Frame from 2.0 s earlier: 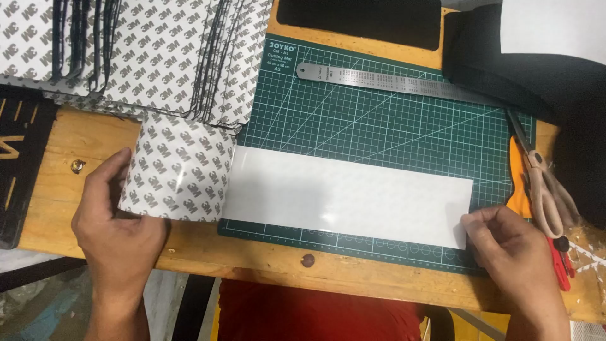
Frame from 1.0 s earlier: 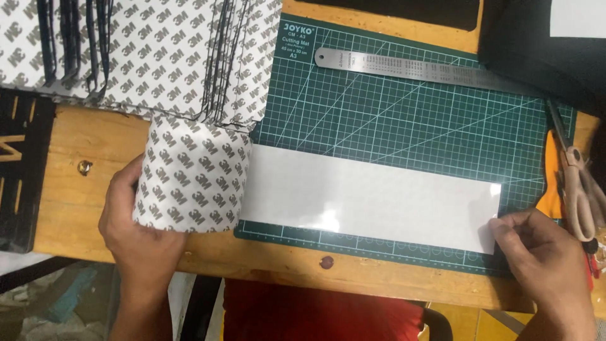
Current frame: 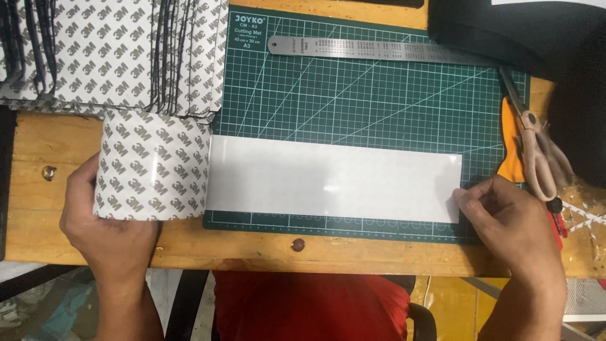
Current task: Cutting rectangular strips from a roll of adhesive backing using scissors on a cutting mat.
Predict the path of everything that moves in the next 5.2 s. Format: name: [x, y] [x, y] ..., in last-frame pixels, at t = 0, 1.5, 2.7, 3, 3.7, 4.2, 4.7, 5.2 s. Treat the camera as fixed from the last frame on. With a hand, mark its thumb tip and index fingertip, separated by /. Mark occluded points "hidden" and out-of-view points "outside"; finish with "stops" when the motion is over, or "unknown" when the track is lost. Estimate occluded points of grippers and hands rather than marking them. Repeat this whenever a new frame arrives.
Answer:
roll of 3M adhesive tape: [153, 166] [154, 165] [155, 163] [158, 165] [163, 168] [170, 167] stops
rectangular 3M backing sheet: [540, 2] [540, 2] [540, 2] [540, 2] [540, 2] [540, 2] [540, 2] outside
left hand: [143, 176]/[105, 155] [133, 184]/[106, 155] [137, 186]/[110, 158] [137, 188]/[109, 158] [145, 186]/[103, 156] [142, 188]/[118, 155] [151, 189]/[120, 156] [148, 196]/[114, 152]
right hand: [460, 195]/[467, 210] [471, 193]/[479, 214] [484, 190]/[485, 194] [486, 190]/[486, 195] [490, 188]/[483, 195] [499, 184]/[492, 193] [519, 92]/[521, 91] [492, 24]/outside

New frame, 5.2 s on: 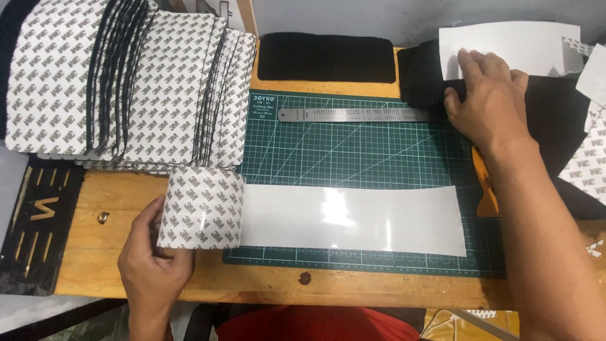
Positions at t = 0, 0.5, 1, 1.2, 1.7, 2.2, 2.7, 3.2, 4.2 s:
rectangular 3M backing sheet: [507, 47] [501, 49] [532, 44] [507, 66] [460, 159] [358, 170] [329, 194] [296, 237] [380, 211]
left hand: [179, 235]/[158, 199] [178, 235]/[153, 202] [129, 284]/[112, 258] [255, 285]/[261, 251] [313, 202]/[324, 203] [281, 213]/[283, 206] [298, 232]/[300, 227] [222, 266]/[220, 253] [264, 245]/[260, 232]
right hand: [449, 93]/[462, 51] [463, 72]/[460, 63] [572, 76]/[570, 90] outside/[604, 117] [590, 208]/[588, 154] [515, 209]/[511, 203] [420, 211]/[418, 174] [380, 196]/[352, 190] [483, 212]/[500, 204]

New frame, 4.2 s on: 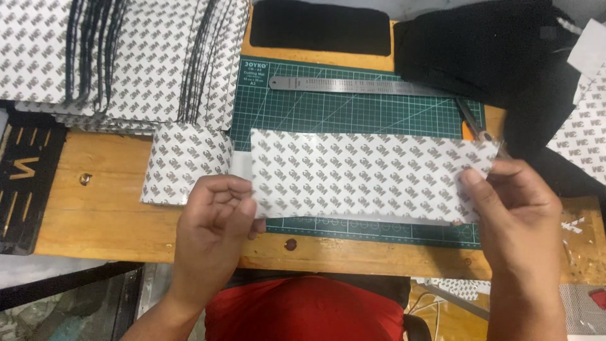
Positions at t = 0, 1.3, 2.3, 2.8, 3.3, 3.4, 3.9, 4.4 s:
rectangular 3M backing sheet: [369, 176] [365, 187] [357, 179] [357, 184] stops
left hand: [251, 202]/[248, 191] [270, 199]/[269, 206] [266, 202]/[260, 192] [276, 201]/[267, 183] [282, 198]/[274, 197] stops
right hand: [471, 178]/[488, 170] [462, 212]/[463, 188] [451, 207]/[448, 205] [446, 206]/[443, 198] [443, 213]/[439, 203] [444, 211]/[442, 203] [443, 214]/[440, 196] [444, 212]/[441, 195]

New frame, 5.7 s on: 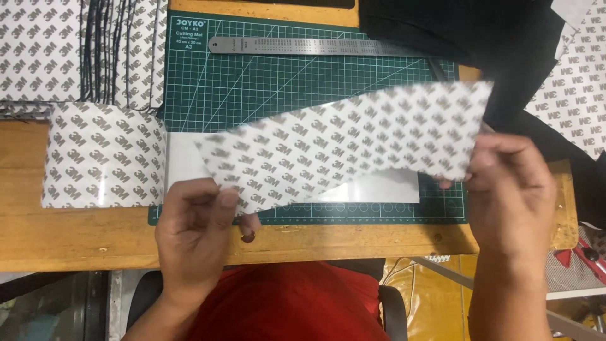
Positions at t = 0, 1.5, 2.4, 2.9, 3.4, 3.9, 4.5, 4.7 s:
rectangular 3M backing sheet: [350, 140] [265, 156] [300, 160] [309, 162] [312, 162] [316, 165] stops
left hand: [228, 201]/[220, 195] [188, 156]/[179, 217] [228, 186]/[193, 219] [216, 182]/[193, 217] [224, 181]/[218, 210] [227, 179]/[219, 176] [238, 178]/[228, 174] [241, 177]/[231, 174]
right hand: [475, 161]/[474, 149] [397, 226]/[387, 202] [426, 185]/[425, 173] [422, 175]/[419, 180] [423, 175]/[418, 179] [418, 178]/[418, 188] stops

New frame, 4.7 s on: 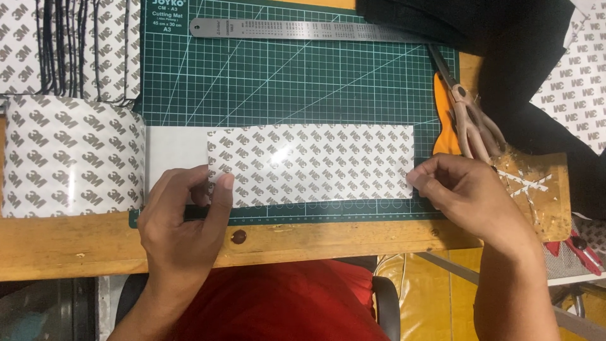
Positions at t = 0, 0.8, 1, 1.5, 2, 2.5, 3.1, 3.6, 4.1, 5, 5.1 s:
left hand: [226, 179]/[215, 175] [231, 179]/[221, 181] [232, 179]/[222, 183] [233, 181]/[223, 182] [234, 181]/[222, 183] [234, 181]/[221, 181] [236, 181]/[220, 181] stops

